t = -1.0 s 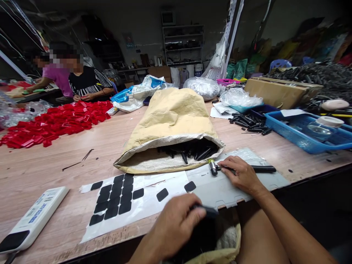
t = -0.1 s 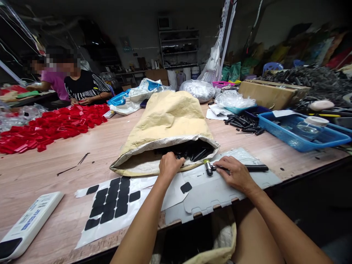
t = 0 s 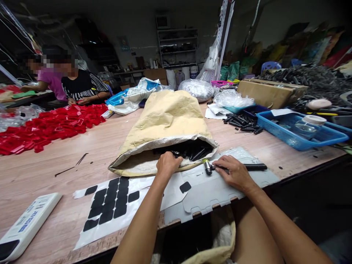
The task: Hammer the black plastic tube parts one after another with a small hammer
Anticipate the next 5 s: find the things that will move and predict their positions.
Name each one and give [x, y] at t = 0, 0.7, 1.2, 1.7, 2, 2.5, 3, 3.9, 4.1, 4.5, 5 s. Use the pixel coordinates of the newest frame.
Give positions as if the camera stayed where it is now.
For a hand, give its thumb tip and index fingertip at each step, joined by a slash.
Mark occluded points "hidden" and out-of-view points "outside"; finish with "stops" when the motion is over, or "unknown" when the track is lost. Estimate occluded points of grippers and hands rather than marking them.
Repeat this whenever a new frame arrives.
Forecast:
small hammer with black handle: [231, 167] [232, 167] [230, 170] [214, 190] [220, 190] [238, 168] [239, 167] [239, 167] [239, 167] [239, 167] [224, 185]
black plastic tube: [176, 155] [182, 181] [182, 180] [179, 180] [180, 181] [183, 177] [187, 186] hidden hidden hidden hidden
black plastic tube: hidden hidden hidden hidden hidden hidden hidden hidden [167, 166] [184, 179] [184, 180]
left hand: [178, 159]/[176, 163] [182, 185]/[183, 180] [183, 184]/[185, 179] [183, 184]/[184, 182] [183, 184]/[184, 180] [180, 173]/[177, 186] [187, 183]/[185, 193] [152, 158]/[148, 158] [168, 168]/[166, 166] [185, 182]/[184, 178] [185, 182]/[185, 179]
right hand: [218, 168]/[213, 164] [218, 168]/[213, 164] [214, 167]/[207, 160] [199, 181]/[187, 175] [203, 180]/[192, 173] [225, 166]/[217, 163] [224, 166]/[217, 162] [224, 166]/[217, 162] [224, 166]/[217, 162] [224, 166]/[217, 162] [207, 175]/[197, 169]

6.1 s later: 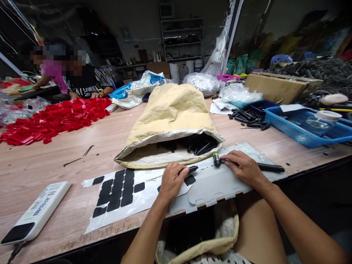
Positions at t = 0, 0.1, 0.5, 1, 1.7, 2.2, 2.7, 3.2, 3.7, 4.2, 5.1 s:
small hammer with black handle: [244, 164] [245, 164] [244, 164] [244, 164] [245, 164] [245, 164] [245, 165] [224, 175] [225, 176] [238, 162] [239, 162]
black plastic tube: [189, 170] [189, 170] [199, 184] hidden hidden hidden hidden hidden hidden hidden hidden
black plastic tube: hidden hidden hidden hidden hidden [186, 171] [187, 171] [188, 172] [187, 172] [188, 170] [215, 231]
left hand: [188, 168]/[190, 173] [187, 167]/[189, 174] [197, 185]/[199, 188] [204, 231]/[204, 225] [158, 150]/[155, 151] [185, 176]/[186, 172] [188, 173]/[189, 170] [189, 176]/[189, 171] [188, 176]/[188, 171] [186, 167]/[186, 176] [211, 222]/[211, 228]
right hand: [228, 161]/[221, 159] [228, 161]/[221, 158] [227, 162]/[221, 158] [227, 162]/[221, 158] [227, 162]/[222, 158] [227, 162]/[221, 158] [226, 160]/[218, 156] [204, 168]/[195, 161] [206, 168]/[197, 163] [224, 162]/[217, 160] [222, 163]/[217, 160]

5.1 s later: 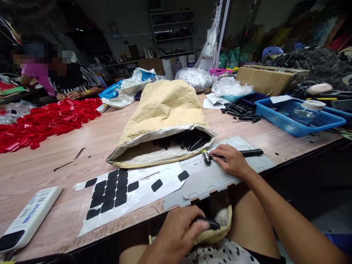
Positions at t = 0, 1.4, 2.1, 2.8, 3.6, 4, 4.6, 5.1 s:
small hammer with black handle: [230, 155] [229, 155] [230, 154] [229, 163] [235, 164] [235, 164] [227, 168] [215, 174]
left hand: [203, 214]/[203, 220] [155, 143]/[150, 145] [182, 171]/[180, 166] [181, 172]/[181, 166] [184, 169]/[182, 163] [183, 172]/[182, 168] [184, 172]/[184, 166] [184, 171]/[186, 166]
right hand: [214, 157]/[209, 154] [215, 157]/[210, 154] [215, 157]/[210, 153] [213, 158]/[207, 153] [215, 160]/[211, 156] [216, 159]/[214, 156] [209, 160]/[205, 156] [196, 167]/[189, 162]

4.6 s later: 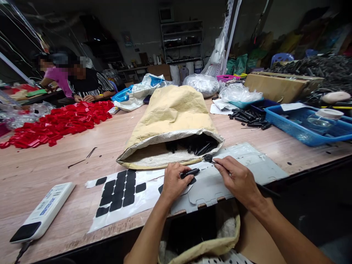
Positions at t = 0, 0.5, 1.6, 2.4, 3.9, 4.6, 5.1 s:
small hammer with black handle: [238, 175] [225, 181] [237, 165] [237, 164] [237, 163] [225, 173] [226, 174]
black plastic tube: [190, 172] [188, 172] [188, 172] [213, 233] hidden hidden hidden
left hand: [192, 176]/[192, 170] [192, 175]/[193, 170] [188, 176]/[190, 170] [214, 240]/[215, 237] [187, 177]/[187, 173] [189, 176]/[189, 171] [189, 176]/[189, 172]
right hand: [218, 166]/[214, 161] [205, 172]/[198, 166] [221, 164]/[218, 161] [221, 164]/[219, 162] [221, 164]/[220, 162] [208, 167]/[201, 162] [207, 168]/[198, 161]

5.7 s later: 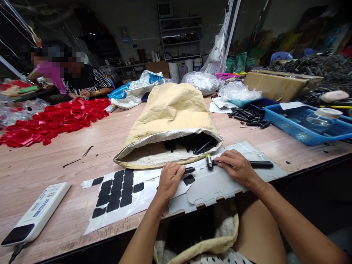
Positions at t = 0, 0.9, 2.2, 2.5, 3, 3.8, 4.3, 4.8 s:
small hammer with black handle: [235, 164] [236, 163] [236, 163] [236, 164] [230, 171] [223, 181] [234, 160] [234, 159]
black plastic tube: hidden hidden [184, 173] [184, 175] [186, 174] [184, 174] [186, 170] [197, 185]
left hand: [184, 166]/[182, 178] [192, 234]/[190, 228] [187, 176]/[188, 169] [185, 177]/[184, 173] [187, 178]/[186, 173] [187, 176]/[186, 174] [186, 170]/[187, 174] [197, 189]/[198, 189]
right hand: [220, 162]/[214, 160] [220, 162]/[215, 159] [220, 163]/[215, 159] [220, 163]/[216, 160] [214, 166]/[206, 160] [206, 173]/[195, 167] [221, 161]/[215, 158] [221, 161]/[216, 158]

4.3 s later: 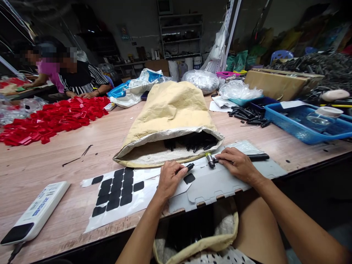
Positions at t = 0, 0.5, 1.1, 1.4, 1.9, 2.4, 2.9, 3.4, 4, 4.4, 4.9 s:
small hammer with black handle: [234, 158] [235, 158] [235, 159] [235, 158] [235, 159] [235, 158] [234, 159] [236, 162] [232, 171] [238, 169] [234, 163]
black plastic tube: [186, 169] [197, 184] hidden hidden hidden hidden hidden hidden hidden hidden hidden
black plastic tube: hidden hidden hidden hidden [174, 162] [188, 176] [189, 171] stops
left hand: [187, 168]/[188, 173] [198, 188]/[198, 188] [195, 182]/[195, 189] [172, 141]/[169, 144] [177, 162]/[176, 153] [179, 182]/[191, 169] [192, 175]/[191, 167] [191, 175]/[191, 171] [190, 176]/[191, 171] [191, 175]/[191, 171] [191, 170]/[191, 172]
right hand: [221, 159]/[216, 157] [221, 160]/[216, 157] [221, 160]/[216, 157] [221, 160]/[216, 157] [221, 160]/[217, 158] [221, 161]/[217, 157] [222, 161]/[217, 157] [220, 160]/[213, 156] [212, 167]/[202, 161] [218, 163]/[211, 157] [220, 162]/[215, 160]

